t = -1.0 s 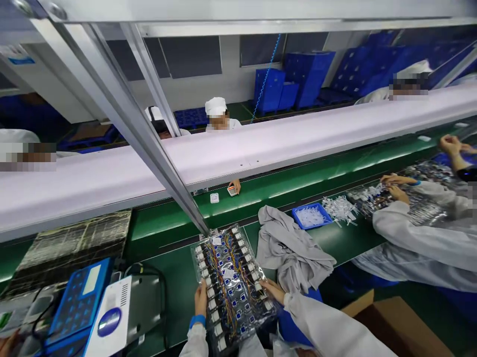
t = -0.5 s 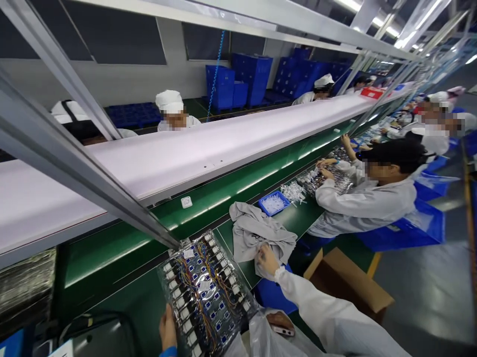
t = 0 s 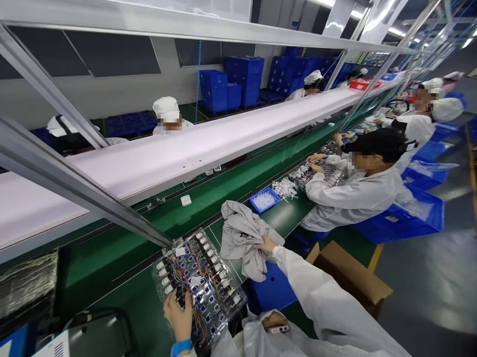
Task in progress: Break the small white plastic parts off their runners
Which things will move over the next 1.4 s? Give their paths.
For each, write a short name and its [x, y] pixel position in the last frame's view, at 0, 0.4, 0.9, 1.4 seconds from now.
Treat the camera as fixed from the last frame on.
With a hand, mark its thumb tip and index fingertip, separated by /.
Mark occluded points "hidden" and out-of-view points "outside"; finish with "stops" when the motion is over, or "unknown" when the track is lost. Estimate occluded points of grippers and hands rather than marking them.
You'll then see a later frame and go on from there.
grey jacket: [246, 236] [286, 250] outside outside
left hand: [186, 293]/[178, 289] [262, 266]/[248, 250] [357, 268]/[357, 274] outside
right hand: [256, 243]/[256, 238] [312, 225]/[313, 228] outside outside

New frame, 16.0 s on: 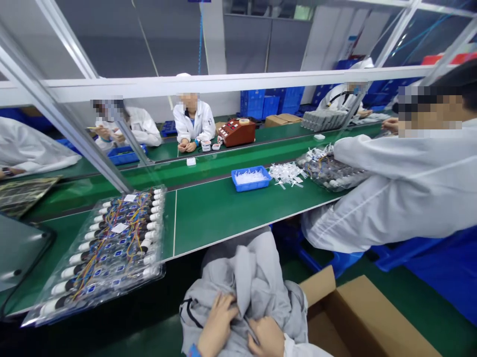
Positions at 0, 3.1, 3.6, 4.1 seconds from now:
grey jacket: [242, 297] [241, 306] [242, 337] [243, 354]
right hand: [252, 336]/[251, 334] [292, 293]/[284, 280] [295, 304]/[288, 290] [298, 307]/[290, 295]

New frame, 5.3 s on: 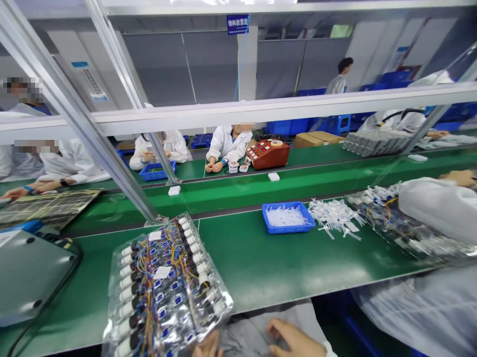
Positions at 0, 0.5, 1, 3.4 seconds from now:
clear plastic tray of wired electronic parts: hidden [190, 291] [192, 277] [211, 256]
right hand: [275, 352]/[267, 339] [251, 347]/[245, 331] [264, 285]/[258, 287] unknown

